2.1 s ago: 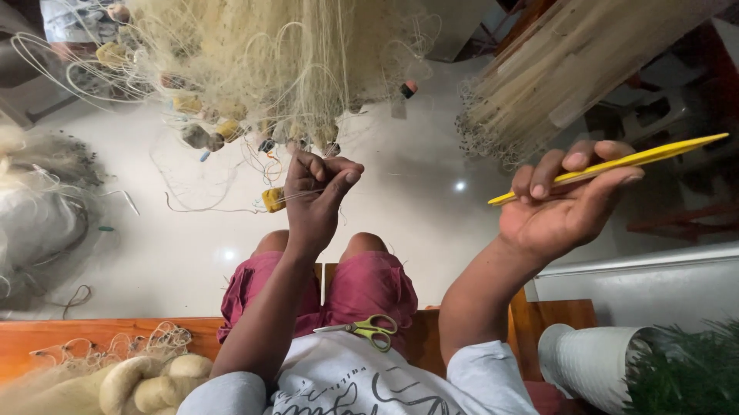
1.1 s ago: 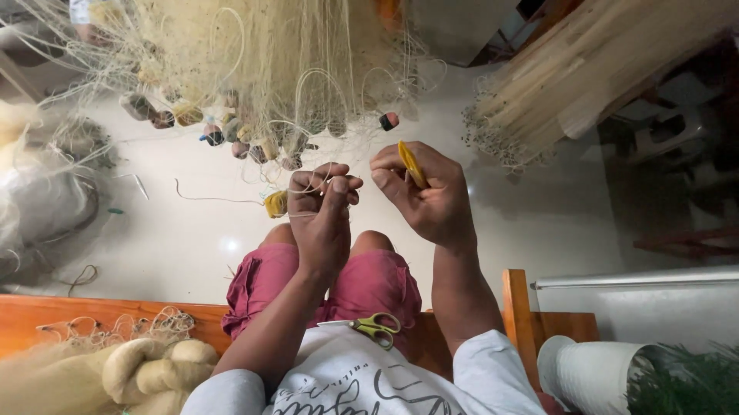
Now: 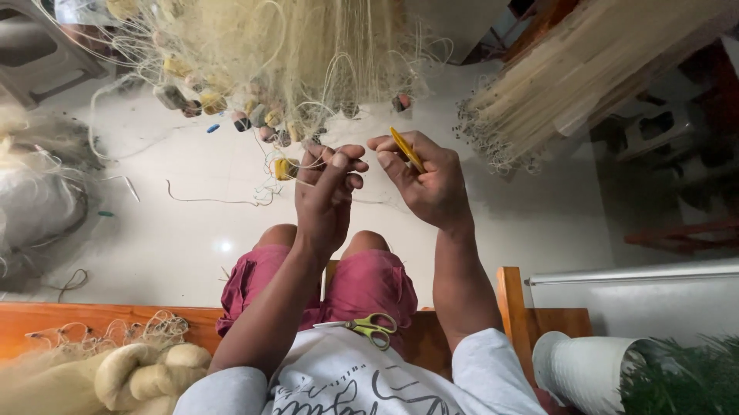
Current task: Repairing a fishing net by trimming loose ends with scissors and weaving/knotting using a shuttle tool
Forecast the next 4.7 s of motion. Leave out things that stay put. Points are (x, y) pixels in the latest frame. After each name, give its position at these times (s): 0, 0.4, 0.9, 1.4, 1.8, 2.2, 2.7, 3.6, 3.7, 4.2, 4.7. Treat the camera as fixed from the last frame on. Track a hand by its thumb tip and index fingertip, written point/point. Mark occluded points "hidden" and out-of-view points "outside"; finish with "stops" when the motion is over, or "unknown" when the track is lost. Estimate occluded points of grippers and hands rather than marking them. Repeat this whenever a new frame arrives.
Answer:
yellow netting shuttle: (408, 151) (397, 162) (390, 178) (386, 182) (379, 193) (390, 169) (369, 164) (380, 216) (381, 195) (373, 172) (443, 255)
pale fishing net with floats: (277, 63) (287, 74) (272, 87) (255, 91) (254, 84) (269, 71) (275, 65) (273, 70) (270, 69) (271, 66) (282, 74)
left hand: (341, 156)/(335, 162) (347, 166)/(329, 179) (346, 184)/(323, 197) (345, 187)/(318, 200) (340, 182)/(308, 194) (340, 174)/(308, 187) (357, 177)/(323, 185) (359, 173)/(325, 183) (354, 172)/(321, 184) stops
right hand: (384, 154)/(378, 150) (371, 163)/(365, 157) (365, 178)/(357, 175) (359, 182)/(352, 177) (343, 197)/(342, 169) (400, 169)/(390, 164) (385, 168)/(375, 152) (384, 232)/(385, 212) (386, 206)/(383, 192) (385, 178)/(380, 165) (434, 279)/(437, 262)

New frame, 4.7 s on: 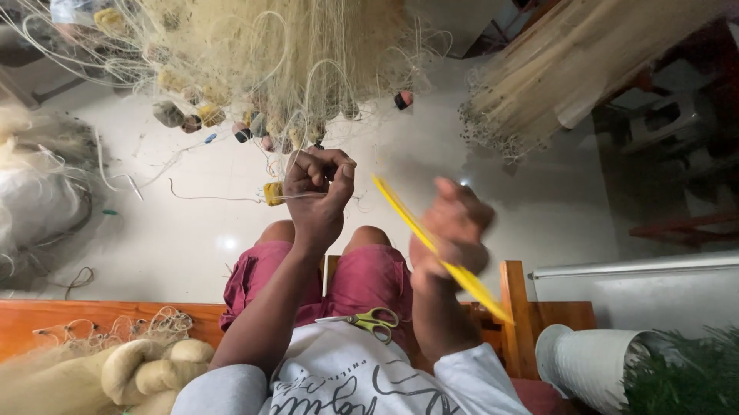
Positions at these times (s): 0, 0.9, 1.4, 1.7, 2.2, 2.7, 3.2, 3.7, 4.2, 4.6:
yellow netting shuttle: (441, 250) (392, 208) (365, 249) (350, 206) (329, 151) (332, 155) (509, 201) (381, 235) (395, 245) (370, 161)
pale fishing net with floats: (277, 69) (264, 67) (244, 65) (231, 67) (233, 67) (247, 65) (249, 74) (257, 78) (260, 77) (253, 68)
left hand: (352, 164)/(320, 183) (336, 169)/(310, 183) (332, 181)/(293, 183) (305, 166)/(288, 184) (296, 160)/(279, 182) (311, 164)/(295, 177) (318, 161)/(305, 171) (342, 169)/(307, 177) (347, 183)/(309, 184) (314, 156)/(298, 168)
right hand: (432, 275)/(435, 258) (374, 202)/(380, 231) (370, 281)/(341, 246) (357, 209)/(342, 188) (336, 145)/(332, 145) (328, 153)/(327, 134) (523, 210)/(502, 181) (365, 242)/(356, 237) (377, 254)/(360, 241) (382, 171)/(374, 154)

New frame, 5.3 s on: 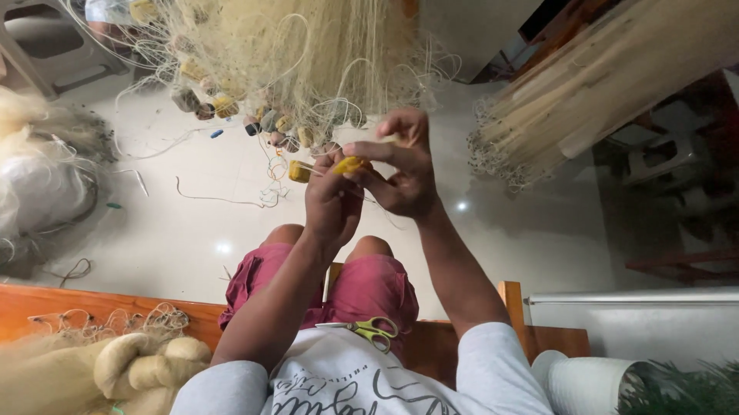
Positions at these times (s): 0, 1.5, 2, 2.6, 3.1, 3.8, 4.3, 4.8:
yellow netting shuttle: (351, 166) (433, 152) (376, 166) (558, 272) (422, 237) (393, 143) (471, 229) (410, 183)
pale fishing net with floats: (294, 69) (277, 84) (275, 80) (282, 78) (291, 79) (272, 86) (273, 84) (285, 89)
left hand: (351, 164)/(339, 170) (324, 187)/(316, 185) (327, 180)/(322, 169) (318, 177)/(327, 181) (310, 170)/(321, 174) (295, 169)/(318, 172) (335, 181)/(343, 192) (340, 186)/(337, 197)
right hand: (350, 173)/(351, 149) (390, 167)/(392, 145) (358, 197)/(356, 160) (553, 297)/(556, 269) (394, 248)/(380, 250) (356, 158)/(356, 154) (455, 251)/(454, 224) (390, 189)/(377, 191)

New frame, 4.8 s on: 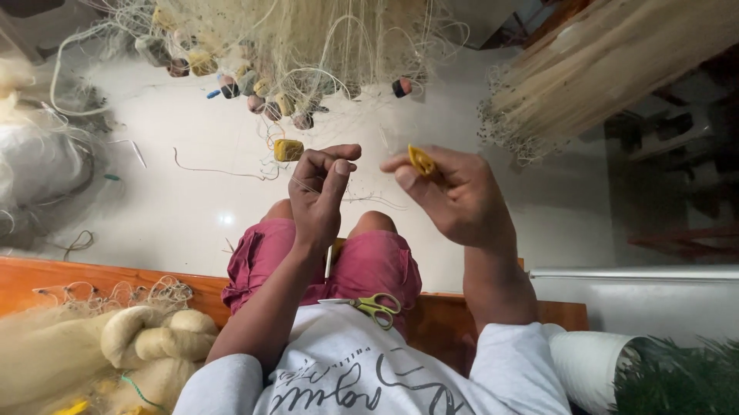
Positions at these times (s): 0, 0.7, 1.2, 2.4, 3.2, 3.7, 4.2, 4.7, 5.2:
yellow netting shuttle: (423, 163) (433, 182) (401, 183) (502, 288) (447, 204) (418, 119) (353, 137) (517, 273) (536, 318)
pale fishing net with floats: (283, 52) (310, 56) (289, 51) (286, 41) (307, 48) (285, 42) (263, 37) (293, 57) (322, 67)
left hand: (345, 163)/(341, 175) (365, 167)/(338, 184) (334, 148)/(331, 168) (354, 141)/(344, 158) (331, 143)/(334, 157) (319, 131)/(328, 154) (328, 130)/(334, 154) (367, 152)/(369, 170) (394, 158)/(370, 182)
right hand: (401, 169)/(385, 171) (392, 170)/(378, 160) (401, 198)/(380, 159) (516, 308)/(495, 293) (433, 214)/(410, 210) (390, 129)/(381, 117) (358, 150)/(352, 105) (522, 291)/(524, 268) (541, 341)/(543, 326)

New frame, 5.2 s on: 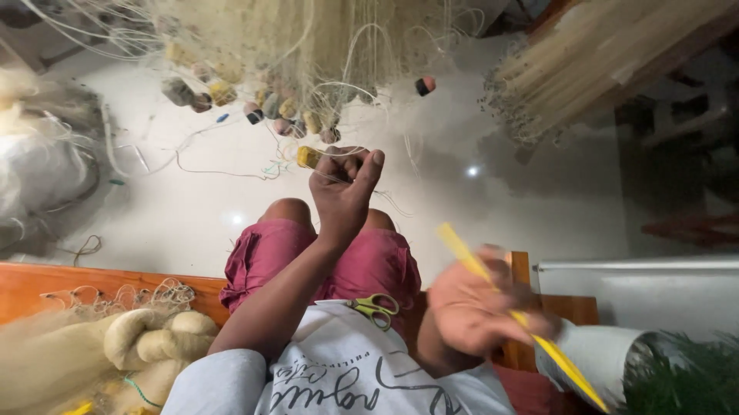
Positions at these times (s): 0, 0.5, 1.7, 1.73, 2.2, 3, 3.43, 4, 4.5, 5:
yellow netting shuttle: (522, 317) (430, 229) (341, 203) (346, 205) (340, 193) (332, 178) (325, 187) (319, 201) (324, 203) (326, 198)
green-handled scissors: (364, 305) (364, 305) (364, 305) (364, 305) (367, 308) (422, 268) (421, 170) (409, 162) (412, 159) (411, 156)
pale fishing net with floats: (294, 63) (301, 43) (281, 44) (283, 43) (291, 25) (285, 21) (268, 39) (261, 62) (271, 57) (284, 52)
left hand: (375, 154)/(352, 179) (390, 139)/(371, 164) (334, 178)/(346, 181) (334, 177)/(346, 180) (311, 161)/(320, 162) (302, 142)/(316, 145) (298, 151)/(316, 153) (288, 168)/(307, 170) (299, 165)/(316, 167) (299, 157)/(318, 160)
right hand: (529, 341)/(528, 326) (416, 232)/(404, 229) (349, 222)/(348, 191) (352, 226)/(357, 192) (374, 317)/(371, 313) (424, 264)/(422, 256) (431, 180)/(432, 151) (439, 169)/(421, 142) stops

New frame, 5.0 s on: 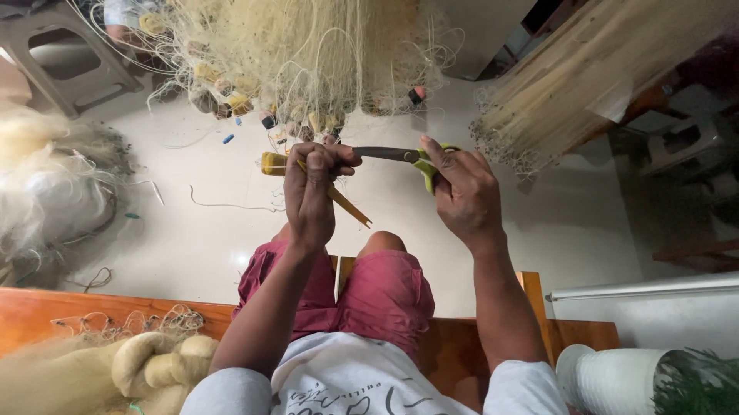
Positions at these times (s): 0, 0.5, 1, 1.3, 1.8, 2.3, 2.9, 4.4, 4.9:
yellow netting shuttle: (336, 195) (348, 187) (396, 189) (405, 178) (488, 163) (619, 149) (650, 146) (629, 142) (609, 148)
green-handled scissors: (413, 157) (374, 319) (366, 330) stops
pale fishing net with floats: (300, 63) (310, 59) (311, 71) (303, 68) (309, 42) (296, 22) (312, 17) (309, 25) (302, 28)
left hand: (312, 155)/(328, 160) (323, 146)/(336, 152) (375, 147)/(387, 146) (388, 139)/(399, 138) (432, 93)/(448, 109) (419, 0)/outside (401, 10)/(426, 8) (434, 6)/outside (409, 6)/(422, 8)
right hand: (440, 167)/(422, 138) (389, 322)/(385, 316) (419, 262)/(417, 254) (411, 190)/(405, 168) (490, 166)/(437, 156) (608, 107)/(598, 96) (664, 111)/(652, 104) (638, 109)/(626, 107) (619, 117)/(604, 114)

